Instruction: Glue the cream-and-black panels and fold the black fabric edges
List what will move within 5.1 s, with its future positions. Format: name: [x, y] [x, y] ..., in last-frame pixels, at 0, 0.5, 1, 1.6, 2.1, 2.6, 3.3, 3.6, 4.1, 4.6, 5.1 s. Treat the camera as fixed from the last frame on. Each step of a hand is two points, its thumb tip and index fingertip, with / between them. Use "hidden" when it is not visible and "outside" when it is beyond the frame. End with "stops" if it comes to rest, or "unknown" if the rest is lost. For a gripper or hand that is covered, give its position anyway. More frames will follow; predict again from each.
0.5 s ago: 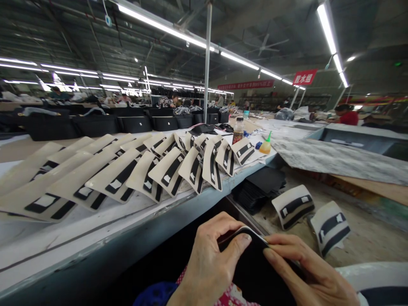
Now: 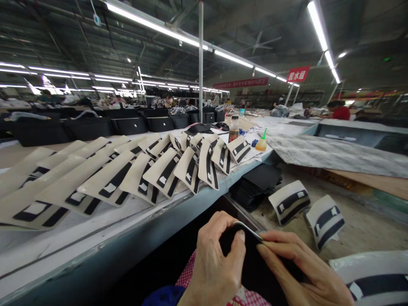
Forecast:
cream panel faced with black fabric: [256, 268] [257, 269] [255, 269] [257, 265] [256, 258] [254, 252] [264, 259] [266, 261] [268, 262] [266, 265] [264, 266]
left hand: [237, 230]/[243, 241] [236, 232]/[245, 241] [244, 229]/[250, 241] [238, 229]/[243, 225] [229, 230]/[233, 227] [226, 230]/[231, 226] [245, 227]/[245, 239] [245, 230]/[246, 242] [249, 234]/[249, 249] [247, 237]/[247, 255] [250, 234]/[257, 216]
right hand: [265, 250]/[262, 255] [264, 249]/[265, 255] [267, 251]/[266, 253] [267, 251]/[265, 254] [273, 241]/[272, 247] [272, 234]/[270, 242] [282, 245]/[283, 256] [283, 245]/[285, 256] [283, 244]/[284, 255] [279, 243]/[281, 255] [279, 246]/[281, 256]

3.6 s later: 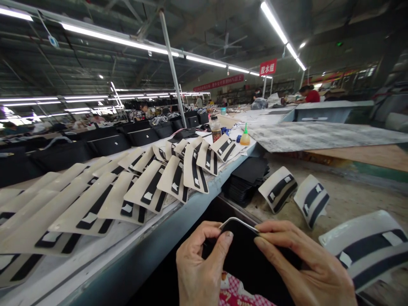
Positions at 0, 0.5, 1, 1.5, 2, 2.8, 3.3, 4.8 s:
cream panel faced with black fabric: [247, 260] [248, 261] [247, 264] [244, 266] [246, 268] [236, 231] [241, 253] [248, 273]
left hand: [226, 233]/[227, 244] [229, 236]/[229, 252] [227, 240]/[227, 259] [229, 236]/[232, 217] [232, 233]/[239, 233] [217, 220]/[225, 218] [208, 220]/[216, 220] unknown
right hand: [261, 240]/[263, 250] [261, 239]/[263, 249] [257, 238]/[261, 250] [258, 241]/[260, 251] [258, 243]/[260, 252] [237, 225]/[230, 221] [255, 263]/[241, 243] [262, 233]/[273, 249]

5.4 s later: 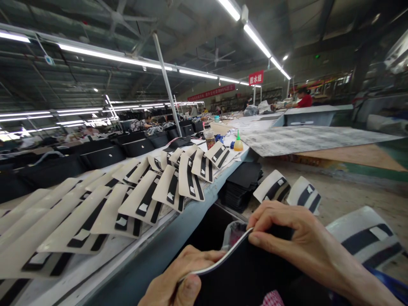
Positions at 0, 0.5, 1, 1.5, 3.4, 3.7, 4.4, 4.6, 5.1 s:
cream panel faced with black fabric: [244, 274] [237, 256] [240, 247] [234, 246] [257, 273] [259, 272] [247, 259] [235, 245] [228, 238]
right hand: [248, 233]/[257, 247] [243, 219]/[248, 227] [245, 218]/[252, 228] [238, 228]/[236, 237] [244, 237]/[256, 238] [246, 237]/[260, 237] [240, 232]/[243, 242] [236, 228]/[232, 232] [240, 215]/[239, 216]

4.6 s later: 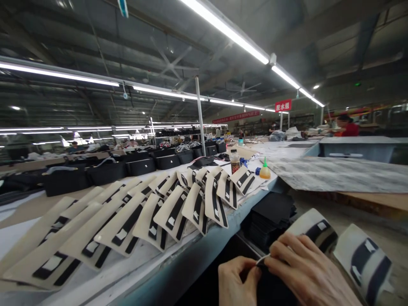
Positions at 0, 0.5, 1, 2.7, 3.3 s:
cream panel faced with black fabric: [271, 289] [265, 277] [270, 289] outside outside
left hand: [253, 270]/[264, 273] [241, 264]/[249, 272] [244, 270]/[251, 274] unknown
right hand: [272, 267]/[268, 271] [279, 252]/[278, 253] [299, 266]/[287, 264] [287, 247]/[296, 262] [292, 264]/[302, 279]

